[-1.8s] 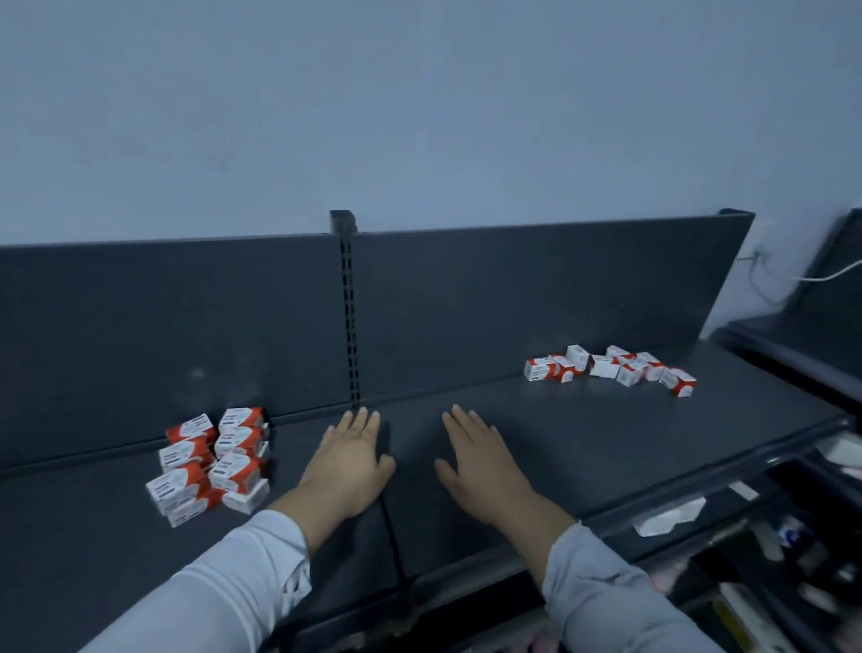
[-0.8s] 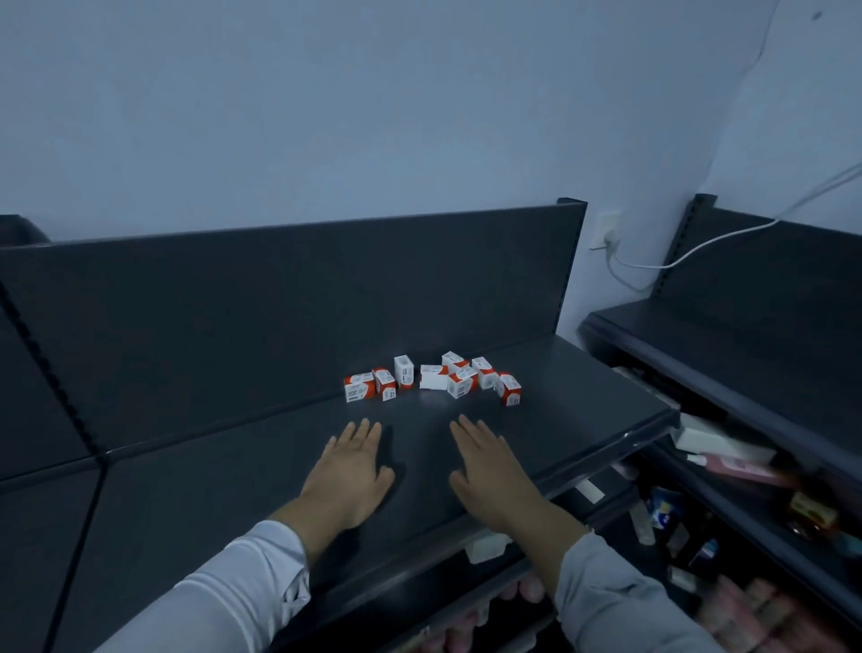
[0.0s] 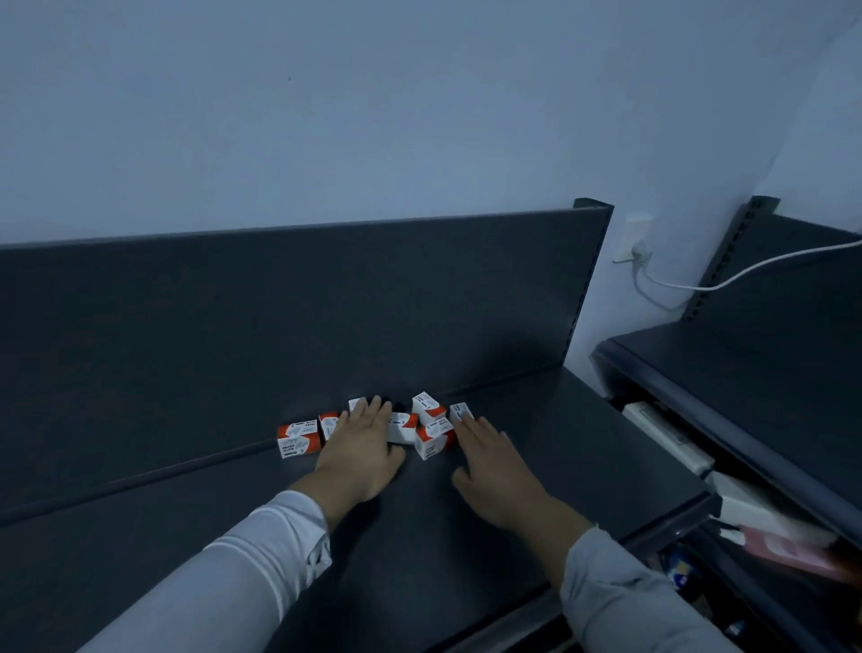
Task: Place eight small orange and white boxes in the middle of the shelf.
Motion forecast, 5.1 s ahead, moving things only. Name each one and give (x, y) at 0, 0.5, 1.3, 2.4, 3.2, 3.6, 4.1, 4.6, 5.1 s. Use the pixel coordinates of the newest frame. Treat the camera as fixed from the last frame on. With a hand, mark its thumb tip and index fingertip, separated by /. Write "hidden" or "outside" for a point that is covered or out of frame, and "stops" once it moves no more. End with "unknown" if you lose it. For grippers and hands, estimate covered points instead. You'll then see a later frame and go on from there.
pair of small orange and white boxes: (423, 435) (424, 440) (388, 466) (372, 464) (371, 464) (367, 467) (350, 478) (316, 518) (256, 639)
small orange and white box: (492, 449) (492, 449) (492, 449) (429, 467) (430, 474) (430, 474) (416, 487) (377, 541) outside
small orange and white box: (461, 413) (461, 413) (461, 413) (461, 413) (458, 410) (427, 457) (420, 466) (386, 515) (355, 628)
left hand: (399, 439)/(387, 394) (391, 430)/(405, 405) (361, 487)/(374, 445) (378, 481)/(367, 446) (374, 482)/(365, 446) (371, 483)/(362, 447) (350, 494)/(341, 454) (310, 537)/(310, 492) outside/(243, 588)
right hand: (458, 464)/(457, 410) (450, 440)/(437, 414) (402, 440)/(397, 445) (421, 474)/(419, 448) (477, 408)/(465, 398) (435, 444)/(426, 429) (423, 495)/(416, 445) (387, 546)/(382, 490) outside/(344, 601)

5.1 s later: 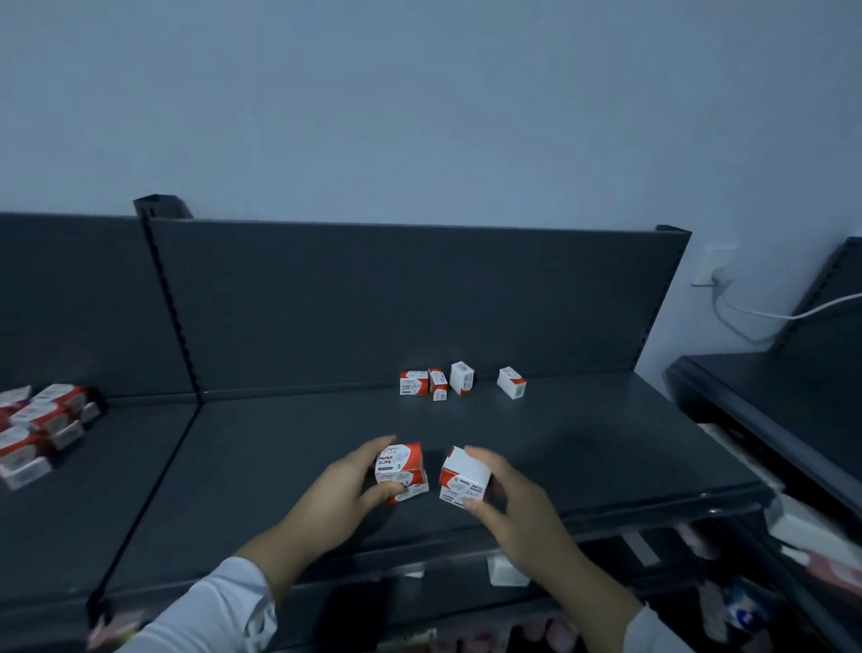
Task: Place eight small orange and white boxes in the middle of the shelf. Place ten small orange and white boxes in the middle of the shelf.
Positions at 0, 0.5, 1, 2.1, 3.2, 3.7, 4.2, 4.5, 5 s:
pair of small orange and white boxes: (401, 470) (283, 539) outside outside outside stops
small orange and white box: (458, 494) (337, 557) (17, 575) outside outside stops
small orange and white box: (465, 473) (345, 531) (26, 544) outside outside stops
left hand: (398, 485)/(397, 437) (271, 573)/(269, 499) outside outside outside outside (80, 452)/(112, 399) (168, 490)/(196, 432) (301, 543)/(323, 476)
right hand: (467, 503)/(462, 449) (350, 573)/(343, 502) (30, 585)/(14, 513) outside outside outside/(32, 412) (107, 471)/(152, 422) (199, 505)/(240, 450) (349, 566)/(379, 503)

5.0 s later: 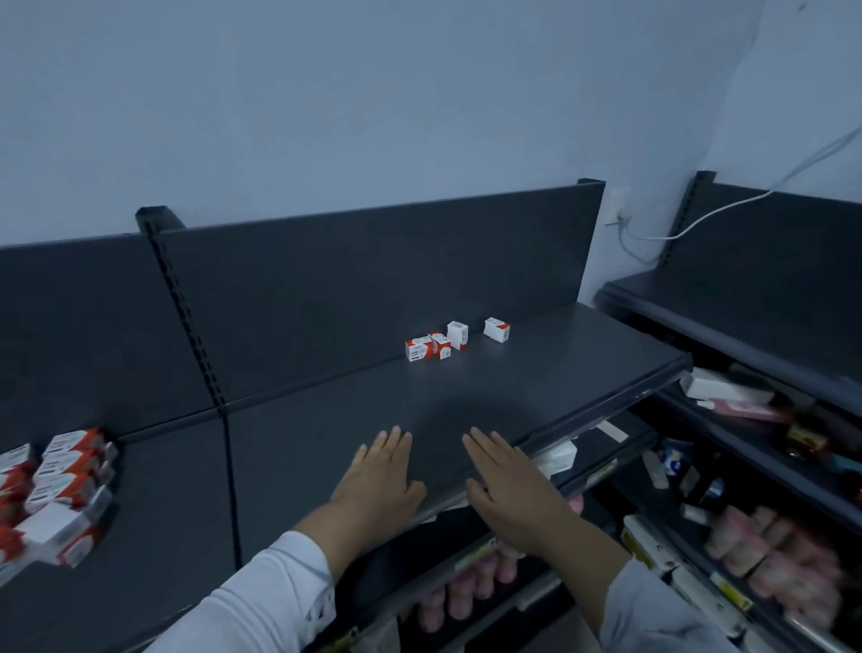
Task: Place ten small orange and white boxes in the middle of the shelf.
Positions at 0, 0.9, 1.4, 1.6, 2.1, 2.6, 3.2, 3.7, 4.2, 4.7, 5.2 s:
small orange and white box: (419, 349) (419, 349) (419, 349) (419, 349) (421, 348) (424, 367) (434, 377) stops
small orange and white box: (440, 346) (440, 346) (440, 346) (440, 346) (436, 340) (451, 346) (430, 366) stops
small orange and white box: (458, 334) (458, 334) (458, 334) (458, 334) (458, 334) (458, 334) (458, 334) (463, 332) (479, 334) stops
small orange and white box: (497, 330) (497, 330) (497, 330) (497, 330) (497, 330) (497, 330) (497, 330) (497, 330) (489, 332) (474, 340) (462, 350)
left hand: (417, 475)/(407, 425) (460, 381)/(447, 350) (437, 371)/(416, 344) (438, 362)/(415, 336) (425, 357)/(420, 340) (422, 357)/(420, 362) (443, 363)/(428, 349) (438, 368)/(423, 354) stops
right hand: (467, 475)/(466, 429) (486, 385)/(484, 355) (461, 368)/(448, 343) (457, 359)/(444, 336) (446, 354)/(440, 348) (462, 341)/(459, 332) (441, 346)/(429, 345) (463, 339)/(453, 324) (486, 334)/(484, 319) (481, 336)/(472, 325) (467, 340)/(455, 336)

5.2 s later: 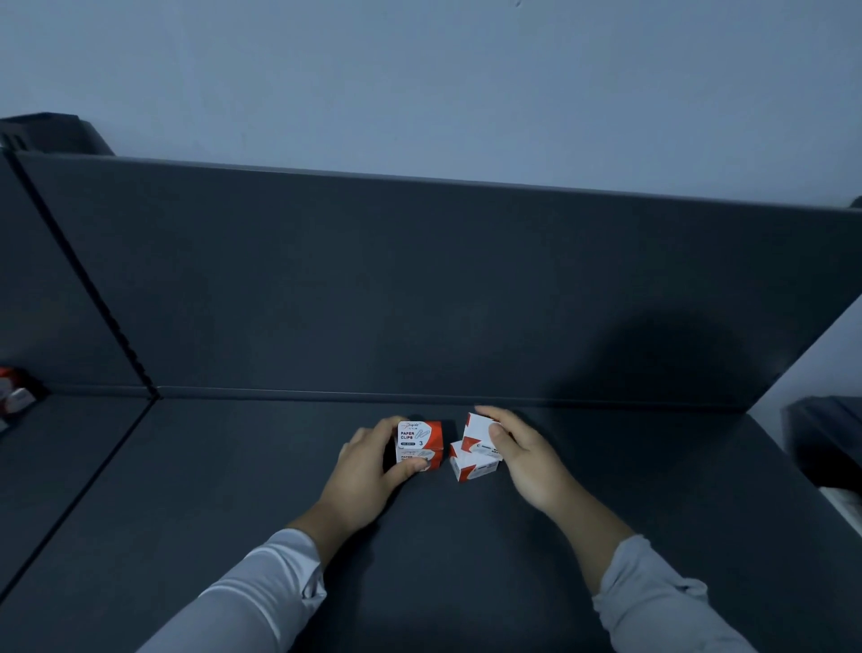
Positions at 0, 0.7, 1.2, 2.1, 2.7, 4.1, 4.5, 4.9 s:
small orange and white box: (419, 459) (415, 456) (404, 461) (66, 557) outside outside outside outside
small orange and white box: (419, 438) (416, 435) (403, 443) (43, 527) outside outside outside outside
small orange and white box: (473, 463) (473, 468) (474, 480) (109, 556) outside outside outside outside
small orange and white box: (482, 435) (477, 451) (470, 453) (158, 494) outside outside outside outside
left hand: (420, 456)/(410, 421) (420, 456)/(410, 422) (415, 472)/(396, 445) (71, 561)/(39, 522) outside outside outside outside
right hand: (491, 427)/(473, 415) (473, 474)/(462, 423) (462, 487)/(477, 448) (163, 536)/(159, 468) outside outside outside outside

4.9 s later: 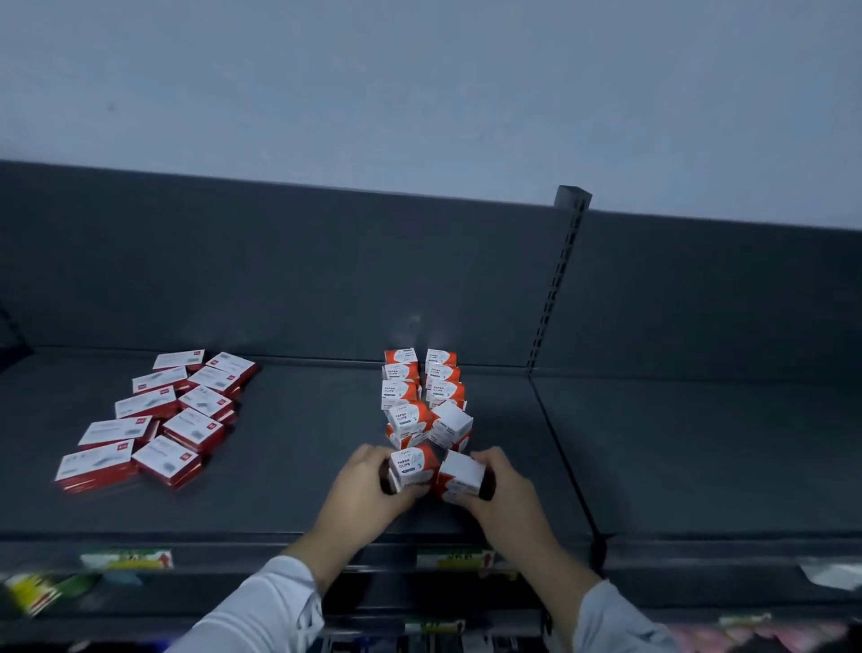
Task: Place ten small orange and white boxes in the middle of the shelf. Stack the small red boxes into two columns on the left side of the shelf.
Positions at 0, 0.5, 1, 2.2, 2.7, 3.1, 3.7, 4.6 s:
small orange and white box: (411, 481) (411, 461) (409, 454) hidden (406, 461) stops
small orange and white box: (414, 463) (414, 444) (413, 438) hidden (411, 441) stops
small orange and white box: (457, 487) (453, 468) stops
small orange and white box: (462, 471) (458, 452) stops
flat red and white staple box: (96, 462) (96, 462) (96, 462) (96, 462) (96, 462) (96, 462) (96, 462) (121, 446)
flat red and white staple box: (166, 458) (166, 458) (166, 458) (166, 458) (166, 458) (166, 458) (166, 458) (184, 446)
left hand: (427, 488)/(409, 462) (423, 466)/(404, 449) (420, 461)/(400, 453) (269, 486)/(253, 428) (149, 535)/(127, 474) (74, 493)/(71, 435) (62, 485)/(87, 423) (109, 466)/(118, 430)
right hand: (447, 498)/(466, 473) (442, 477)/(467, 456) (439, 465)/(466, 446) (369, 463)/(370, 412) (293, 505)/(291, 451) (186, 481)/(200, 429) (148, 487)/(181, 432) (181, 466)/(199, 429)

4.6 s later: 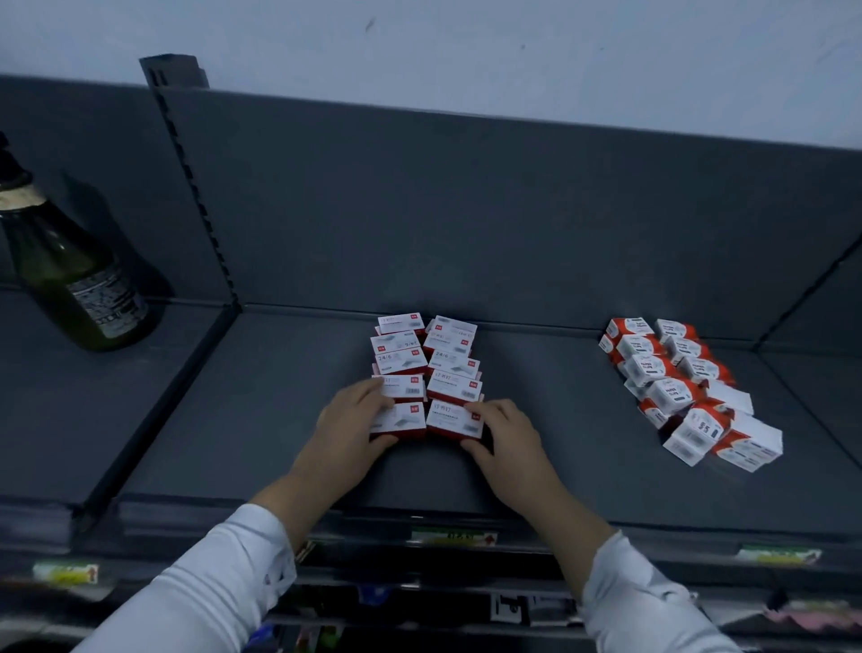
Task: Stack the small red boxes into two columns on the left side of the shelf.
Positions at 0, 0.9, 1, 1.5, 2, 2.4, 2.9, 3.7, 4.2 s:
flat red and white staple box: (399, 417) (397, 376) (397, 374) (402, 363) (408, 360) (406, 372) (426, 365) (429, 367) (420, 389)
flat red and white staple box: (455, 419) (475, 388) (479, 383) (493, 378) (497, 382) (502, 385) (502, 385) (510, 376) (498, 391)
left hand: (395, 438)/(388, 400) (399, 408)/(403, 356) (405, 406)/(403, 350) (410, 394)/(398, 338) (426, 376)/(419, 296) (410, 357)/(427, 350) (420, 361)/(433, 334) (425, 390)/(423, 328) (421, 409)/(423, 365)
right hand: (462, 441)/(465, 402) (479, 414)/(488, 362) (483, 407)/(497, 356) (499, 402)/(505, 353) (507, 401)/(510, 358) (512, 404)/(514, 364) (510, 402)/(514, 365) (517, 390)/(523, 348) (500, 405)/(507, 371)

